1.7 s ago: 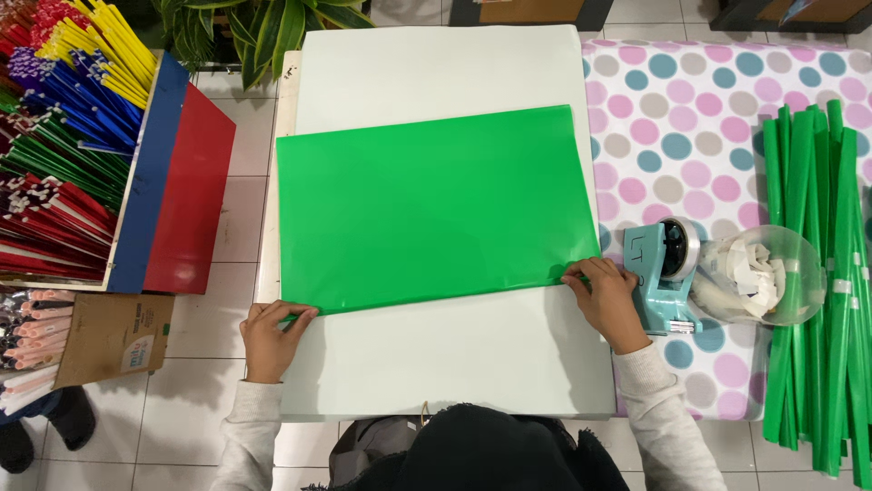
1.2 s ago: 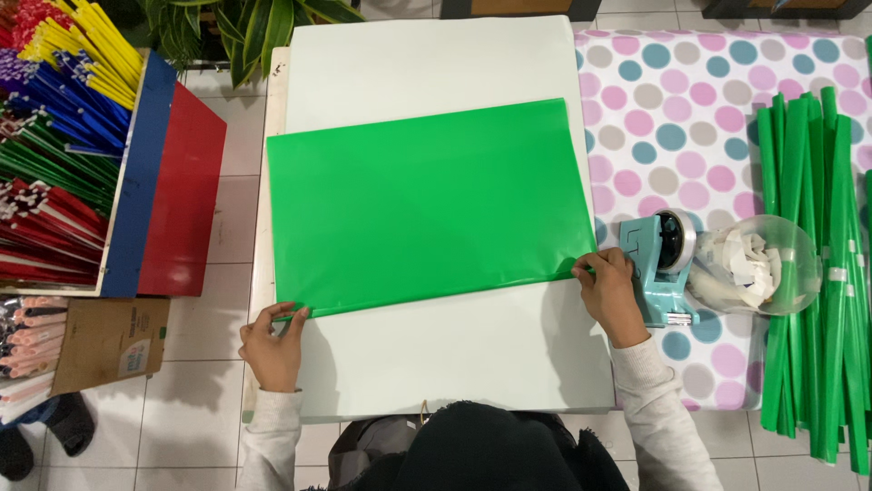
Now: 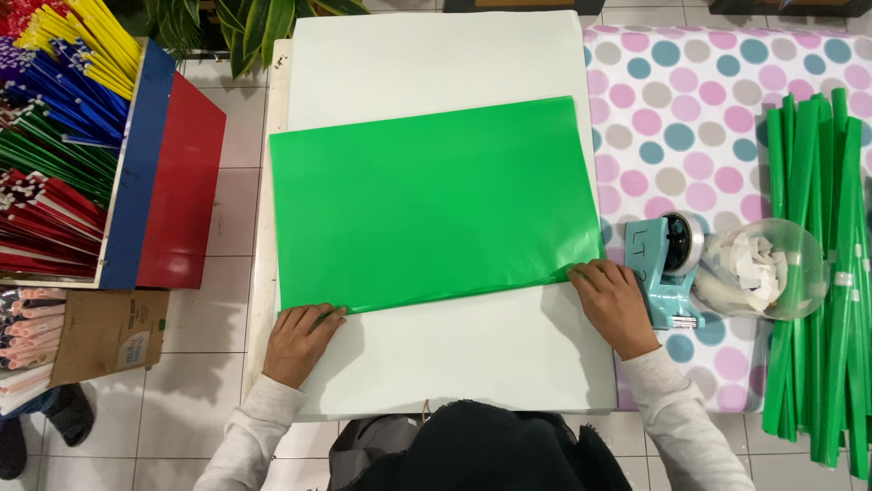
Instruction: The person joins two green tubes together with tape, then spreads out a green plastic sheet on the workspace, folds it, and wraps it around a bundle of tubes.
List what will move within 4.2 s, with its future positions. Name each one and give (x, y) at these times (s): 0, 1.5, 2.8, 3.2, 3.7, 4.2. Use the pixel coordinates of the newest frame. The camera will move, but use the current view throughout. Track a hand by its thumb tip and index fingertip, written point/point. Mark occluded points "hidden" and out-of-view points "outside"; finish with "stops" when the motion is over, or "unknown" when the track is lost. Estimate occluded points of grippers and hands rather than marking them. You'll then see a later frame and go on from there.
left hand: (338, 318)/(342, 313) (431, 291)/(442, 284) (428, 290)/(427, 283) (426, 289)/(425, 284) (400, 294)/(409, 288) (392, 294)/(401, 289)
right hand: (584, 280)/(573, 278) (551, 280)/(551, 276) (527, 279)/(528, 276) (528, 281)/(529, 277) (523, 287)/(521, 285) (529, 283)/(528, 284)

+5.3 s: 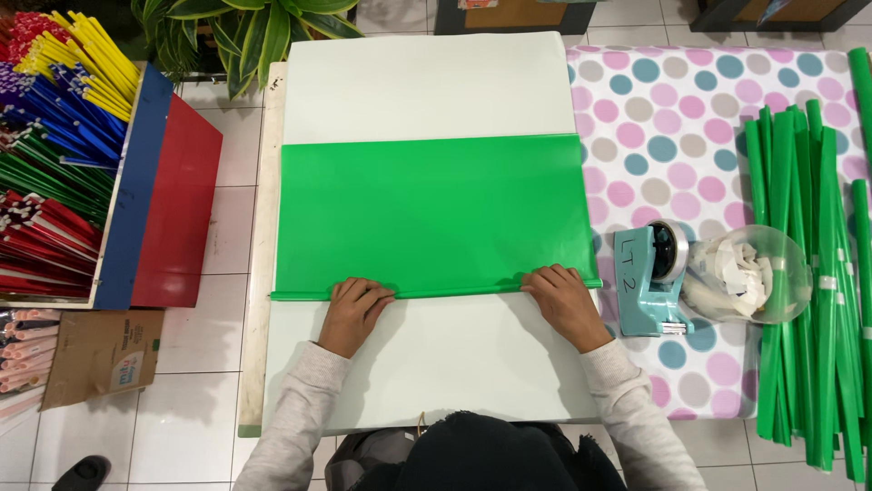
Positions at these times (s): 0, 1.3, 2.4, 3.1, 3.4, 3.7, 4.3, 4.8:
left hand: (389, 297)/(391, 295) (385, 291)/(386, 287) (391, 283)/(396, 281) (393, 283)/(396, 281) (391, 285)/(393, 278) (388, 282)/(396, 278) (388, 281)/(393, 273) (383, 277)/(393, 273)
right hand: (525, 287)/(527, 290) (526, 282)/(528, 279) (532, 274)/(530, 275) (538, 269)/(539, 272) (537, 273)/(538, 273) (536, 265)/(537, 267) (537, 260)/(537, 263) (534, 254)/(540, 253)

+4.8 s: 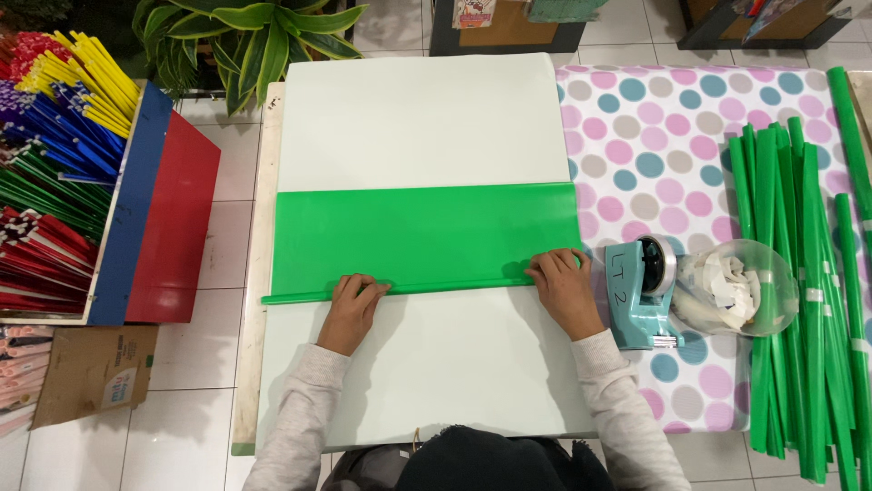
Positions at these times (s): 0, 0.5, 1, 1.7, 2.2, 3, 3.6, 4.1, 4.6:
left hand: (378, 292)/(388, 288) (385, 293)/(387, 288) (384, 284)/(384, 281) (387, 277)/(388, 273) (385, 281)/(386, 278) (383, 275)/(387, 271) (382, 273)/(385, 269) (376, 267)/(382, 264) (378, 263)/(379, 259)
right hand: (528, 269)/(533, 268) (527, 274)/(531, 275) (527, 273)/(529, 273) (525, 266)/(530, 266) (524, 266)/(525, 265) (518, 255)/(524, 255) (519, 250)/(521, 251) stops

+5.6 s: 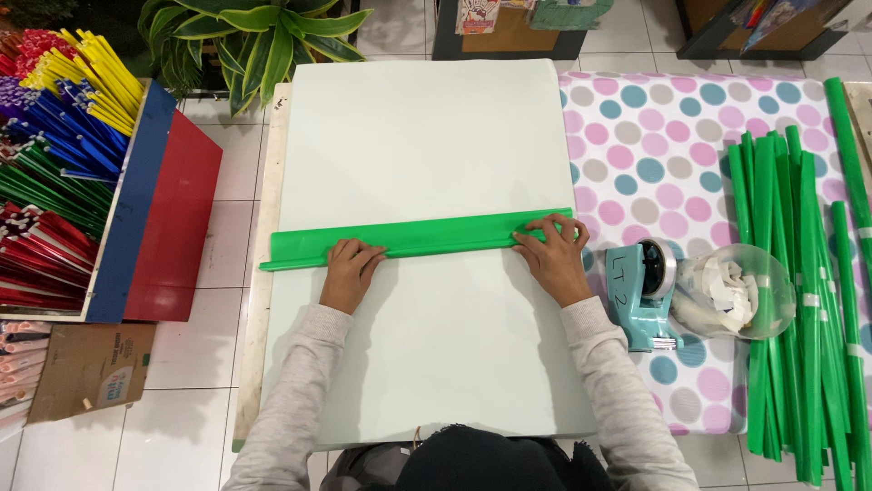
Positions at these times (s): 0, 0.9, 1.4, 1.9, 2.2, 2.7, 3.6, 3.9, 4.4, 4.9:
green plastic sheet: (422, 237) (423, 233) (423, 229) (423, 228) (414, 227) (434, 257) (417, 261) (419, 258) (415, 254) (428, 239)
left hand: (383, 256)/(383, 250) (373, 246)/(374, 241) (366, 236)/(368, 234) (372, 229)/(370, 226) (366, 221)/(360, 204) (392, 196)/(404, 181) (350, 145)/(334, 135) (339, 143)/(338, 146) (370, 160)/(304, 116) (423, 204)/(359, 139)
right hand: (516, 243)/(520, 240) (520, 235)/(523, 235) (522, 229)/(521, 227) (520, 228)/(517, 223) (508, 249)/(507, 241) (503, 346)/(492, 369) (491, 369)/(482, 376) (491, 365)/(494, 371) (489, 372)/(479, 337) (493, 360)/(484, 319)

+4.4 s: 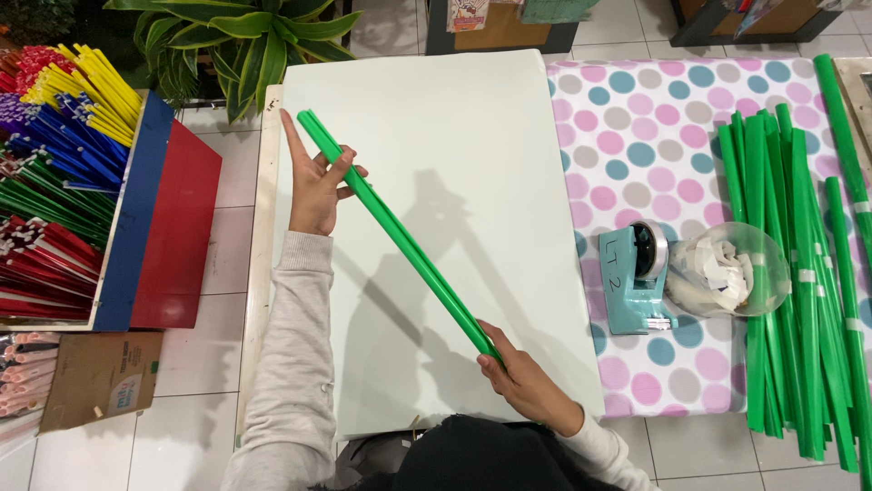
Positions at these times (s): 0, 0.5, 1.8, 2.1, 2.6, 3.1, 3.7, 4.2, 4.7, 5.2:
green plastic sheet: (405, 244) (417, 228) (418, 263) (425, 268) (452, 258) (458, 260) (461, 263) stops
small piece of white tape: hidden hidden (739, 265) (733, 243) (485, 248) (486, 234) (473, 245) (470, 250) (488, 237) (469, 249)
left hand: (356, 153)/(290, 113) (409, 194)/(345, 133) (398, 217)/(343, 150) (407, 221)/(354, 152) (440, 228)/(380, 149) (451, 234)/(390, 153) stops
right hand: (482, 357)/(473, 324) (486, 345)/(477, 306) (712, 260)/(721, 260) (739, 248)/(732, 252) (486, 246)/(495, 239) (480, 241)/(488, 240) (486, 245)/(484, 243) (508, 235)/(471, 244) (487, 236)/(485, 235) (483, 241)/(490, 237)

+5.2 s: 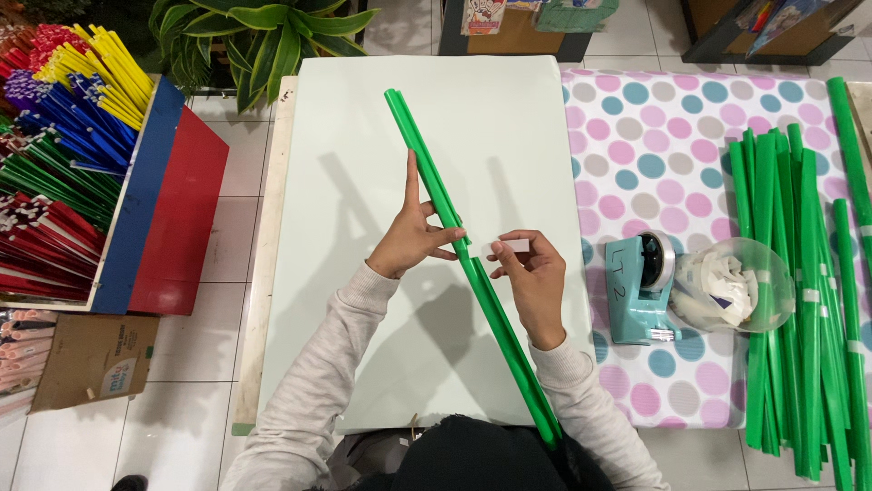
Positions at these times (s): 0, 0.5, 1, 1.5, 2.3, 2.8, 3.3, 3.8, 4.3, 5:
left hand: (465, 238)/(407, 155) (466, 239)/(409, 155) (468, 239)/(410, 155) (467, 238)/(411, 154) (468, 237)/(411, 153) (467, 237)/(411, 154) (468, 235)/(418, 165) (465, 229)/(452, 208) stops
right hand: (496, 242)/(502, 238) (482, 251)/(486, 243) (482, 247)/(487, 250) (479, 247)/(482, 244) (475, 249)/(477, 246) (477, 248)/(476, 243) (481, 248)/(482, 241) (479, 254)/(480, 255) (489, 257)/(491, 263) (475, 257)/(486, 248)

